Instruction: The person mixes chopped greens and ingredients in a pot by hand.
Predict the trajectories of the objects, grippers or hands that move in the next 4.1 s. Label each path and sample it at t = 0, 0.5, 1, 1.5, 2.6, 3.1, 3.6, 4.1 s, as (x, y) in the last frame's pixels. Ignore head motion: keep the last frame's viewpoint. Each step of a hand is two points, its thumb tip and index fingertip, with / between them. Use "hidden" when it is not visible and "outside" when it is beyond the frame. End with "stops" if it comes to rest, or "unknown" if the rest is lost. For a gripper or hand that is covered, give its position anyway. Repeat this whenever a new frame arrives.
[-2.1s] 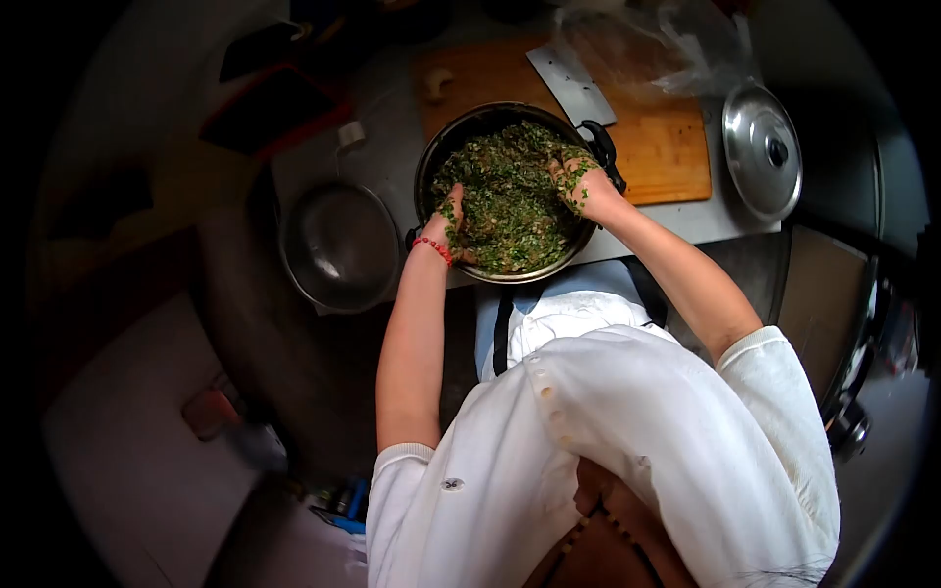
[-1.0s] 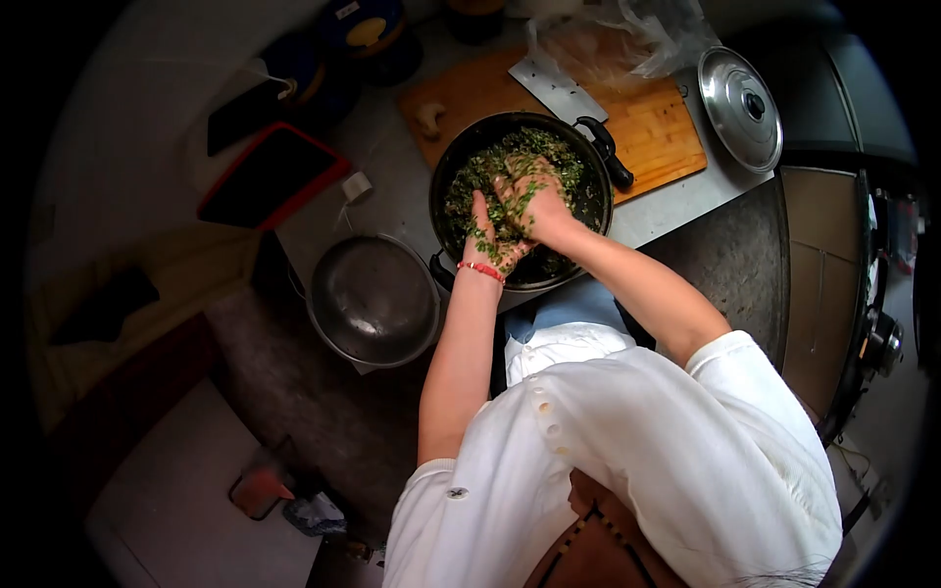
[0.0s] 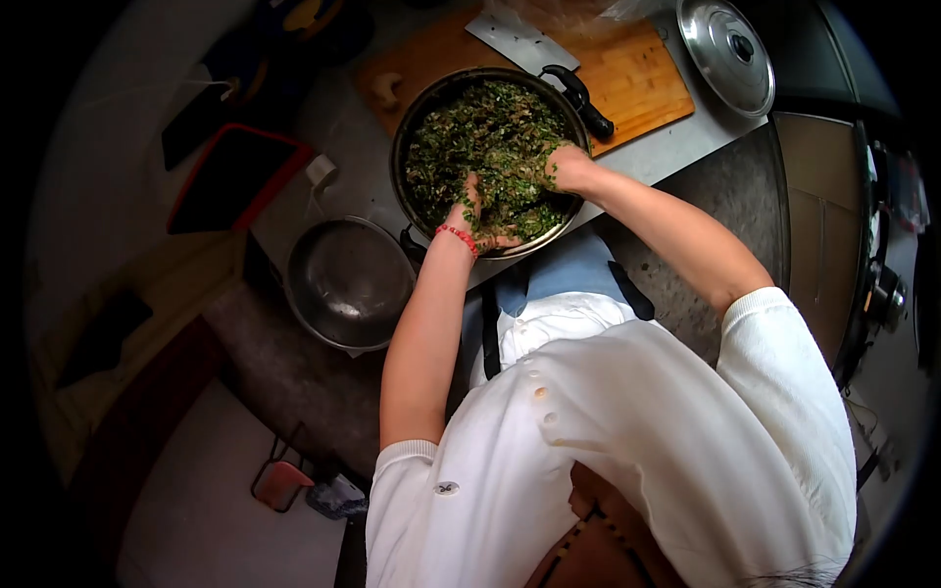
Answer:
chopped greens mixture: (490, 159) (486, 159) (485, 145) (477, 147) (486, 163) (488, 157) (487, 152) (483, 136)
left hand: (474, 175)/(504, 187) (455, 168)/(493, 160) (460, 143)/(477, 143) (464, 169)/(476, 166) (427, 163)/(442, 167) (463, 166)/(452, 173) (461, 163)/(502, 170) (469, 131)/(478, 145)
right hand: (550, 177)/(546, 174) (518, 143)/(503, 153) (529, 191)/(528, 188) (513, 177)/(502, 168) (525, 127)/(524, 107) (513, 161)/(518, 148) (525, 146)/(499, 162) (498, 164)/(502, 166)

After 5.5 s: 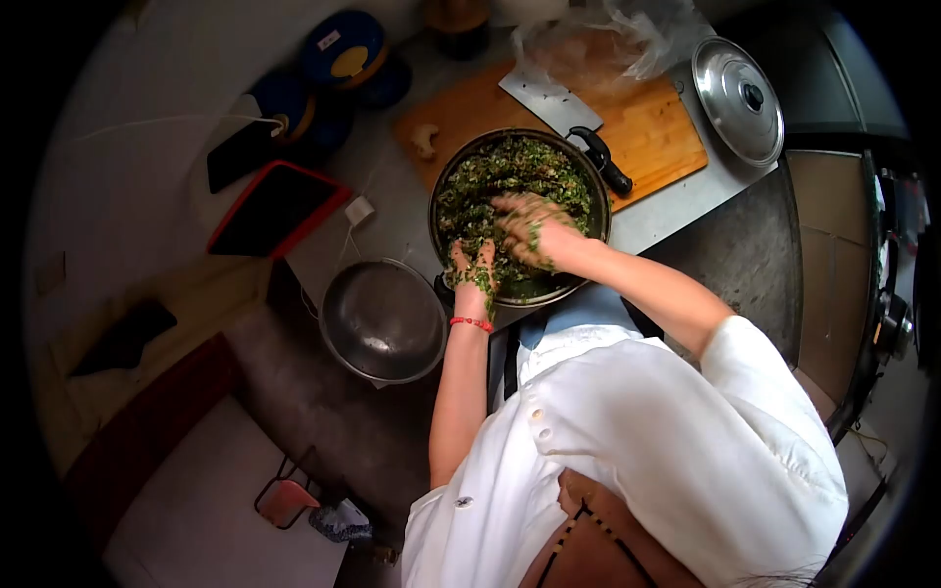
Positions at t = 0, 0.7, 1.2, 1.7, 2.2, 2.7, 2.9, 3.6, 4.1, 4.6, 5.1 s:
left hand: (488, 240)/(463, 242) (497, 206)/(497, 203) (515, 248)/(502, 242) (491, 228)/(472, 220) (531, 269)/(504, 245) (517, 246)/(498, 225) (517, 241)/(489, 217) (528, 261)/(505, 227) (515, 248)/(496, 220) (530, 234)/(528, 239) (504, 239)/(464, 249)
right hand: (519, 236)/(501, 215) (522, 199)/(513, 194) (548, 220)/(529, 204) (522, 241)/(494, 225) (553, 243)/(516, 230) (550, 225)/(530, 212) (525, 215)/(489, 199) (554, 225)/(517, 209) (547, 211)/(528, 205) (553, 207)/(553, 204) (522, 192)/(508, 162)

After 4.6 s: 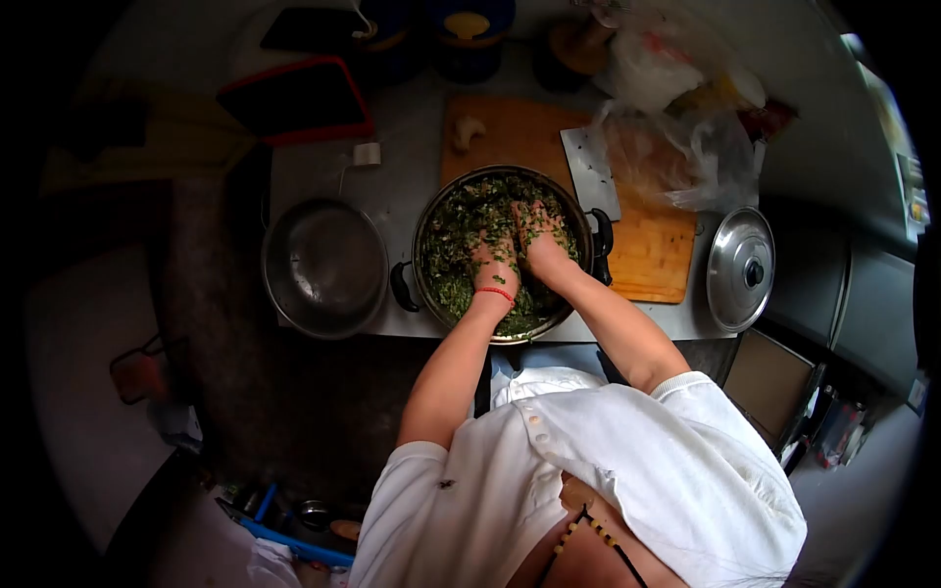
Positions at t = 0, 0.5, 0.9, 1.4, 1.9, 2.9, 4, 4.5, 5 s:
left hand: (502, 272)/(496, 275) (485, 266)/(443, 252) (440, 211)/(440, 216) (501, 294)/(491, 280) (484, 287)/(484, 278) (502, 196)/(478, 193) (471, 273)/(465, 268) (477, 273)/(465, 278) (472, 273)/(460, 253)
right hand: (534, 261)/(536, 258) (529, 238)/(534, 204) (461, 198)/(478, 191) (534, 288)/(523, 263) (532, 285)/(524, 266) (554, 257)/(578, 239) (516, 278)/(515, 275) (509, 264)/(510, 261) (538, 269)/(556, 234)

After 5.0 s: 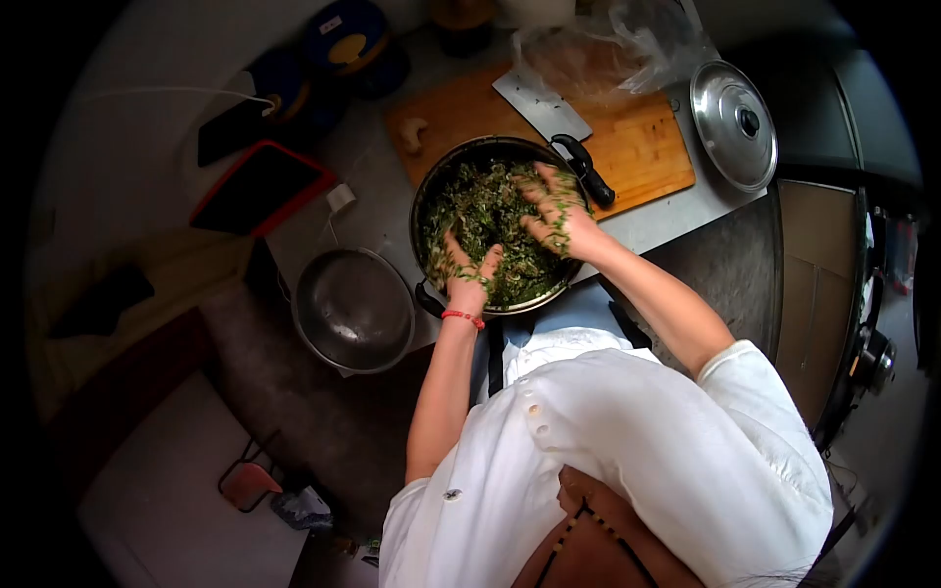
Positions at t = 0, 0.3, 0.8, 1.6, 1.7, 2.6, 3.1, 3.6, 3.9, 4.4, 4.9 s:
chopped greens mixture: (497, 231) (499, 231) (495, 215) (499, 222) (499, 224) (496, 214) (487, 206) (493, 205) (495, 204) (486, 214) (487, 219)
left hand: (478, 252)/(460, 239) (462, 222)/(476, 227) (509, 252)/(479, 219) (495, 258)/(459, 233) (493, 244)/(467, 241) (484, 231)/(472, 240) (497, 226)/(491, 222) (489, 225)/(487, 234) (489, 219)/(487, 211) (432, 230)/(434, 225) (433, 214)/(445, 206)
right hand: (528, 218)/(527, 179) (539, 187)/(537, 176) (519, 237)/(506, 202) (537, 230)/(536, 188) (528, 221)/(544, 190) (531, 219)/(527, 211) (517, 218)/(518, 205) (522, 234)/(517, 226) (516, 228)/(510, 219) (493, 154)/(500, 143) (471, 173)/(474, 178)

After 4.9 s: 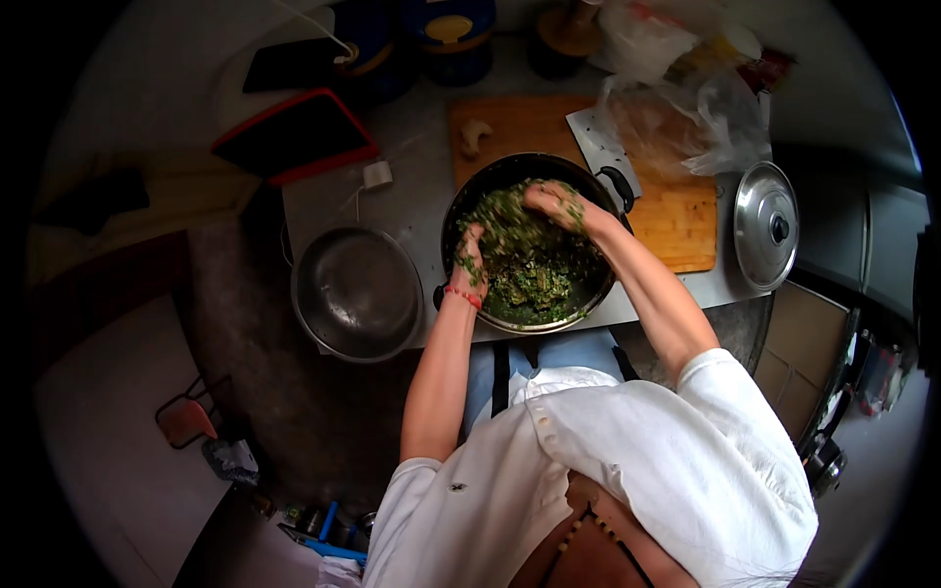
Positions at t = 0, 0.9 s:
left hand: (475, 227)/(487, 221) (517, 269)/(513, 267)
right hand: (529, 202)/(527, 205) (550, 275)/(546, 265)

